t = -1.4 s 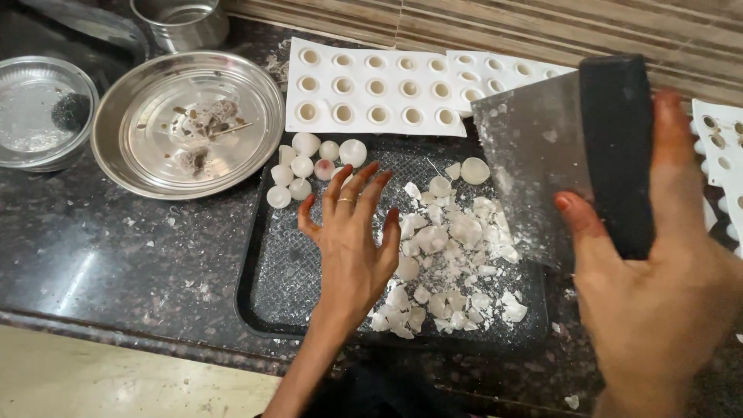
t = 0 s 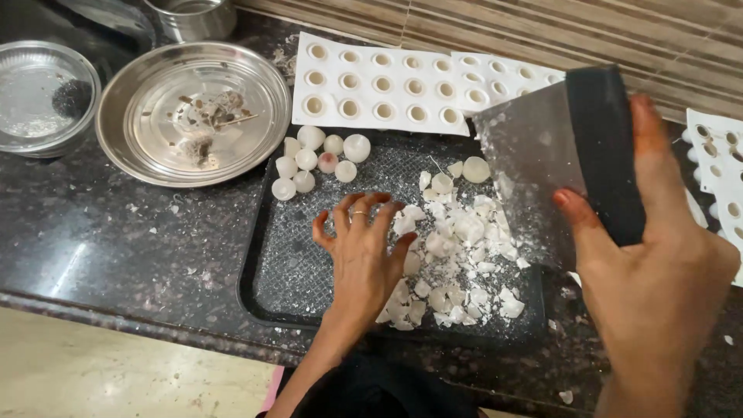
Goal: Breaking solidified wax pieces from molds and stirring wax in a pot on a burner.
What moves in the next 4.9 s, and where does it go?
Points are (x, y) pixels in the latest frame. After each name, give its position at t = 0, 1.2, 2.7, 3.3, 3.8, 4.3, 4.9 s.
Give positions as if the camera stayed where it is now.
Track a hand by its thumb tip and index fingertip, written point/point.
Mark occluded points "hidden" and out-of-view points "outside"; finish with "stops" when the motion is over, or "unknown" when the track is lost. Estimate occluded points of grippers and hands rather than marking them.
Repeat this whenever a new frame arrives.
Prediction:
metal bench scraper with black handle: (563, 166) (455, 224) (528, 236) (568, 239) (608, 252) (689, 190) (518, 201)
pile of broken white wax pieces: (455, 258) (444, 271) (447, 260) (447, 260) (447, 260) (465, 255) (455, 259)
left hand: (413, 241)/(401, 209) (413, 253)/(396, 224) (381, 385)/(400, 363) (373, 361)/(355, 352) (413, 327)/(394, 299) (432, 306)/(422, 272) (426, 281)/(412, 255)
right hand: (556, 204)/(622, 133) (481, 242)/(504, 172) (530, 257)/(595, 190) (573, 262)/(616, 280) (589, 267)/(688, 212) (651, 215)/outside (516, 224)/(560, 162)

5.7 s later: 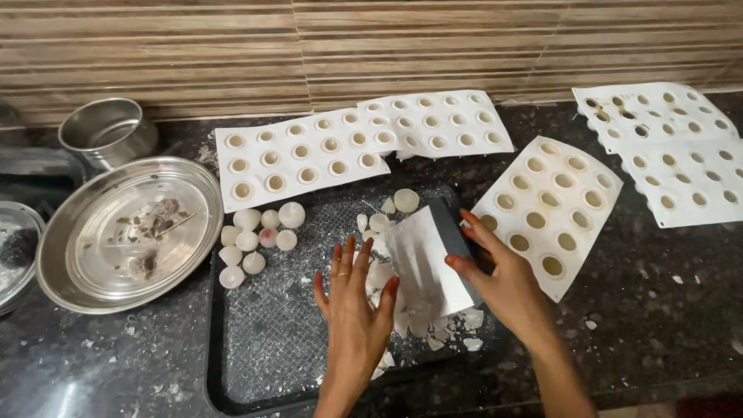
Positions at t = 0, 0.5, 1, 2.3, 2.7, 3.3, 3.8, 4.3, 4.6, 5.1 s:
left hand: (394, 284)/(363, 243) (407, 293)/(396, 261) (558, 304)/(558, 285) unknown
right hand: (454, 260)/(477, 206) (467, 304)/(474, 276) outside/(649, 397) unknown

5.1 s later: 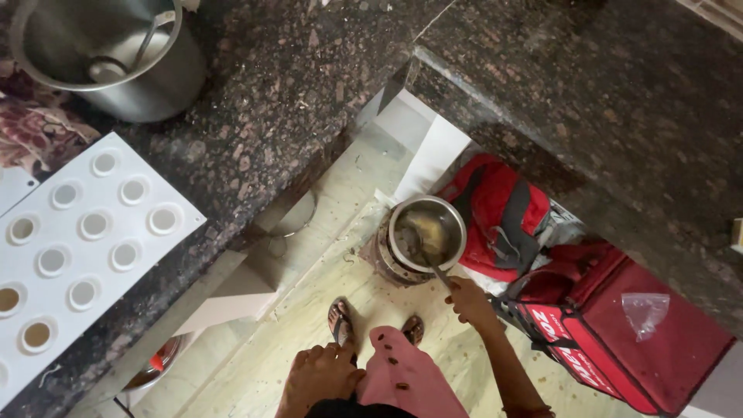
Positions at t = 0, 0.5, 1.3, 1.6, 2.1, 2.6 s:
long-handled steel ladle: (433, 266) (448, 259) (425, 261) (433, 264) (447, 244) (439, 259)
left hand: (360, 373)/(351, 345) (354, 371)/(344, 336) (349, 369)/(339, 332) (351, 371)/(341, 336) (353, 370)/(343, 336) (350, 374)/(338, 344)
right hand: (453, 289)/(447, 284) (464, 289)/(464, 275) (444, 290)/(438, 287) (451, 290)/(445, 288) (466, 285)/(467, 269) (458, 288)/(455, 277)

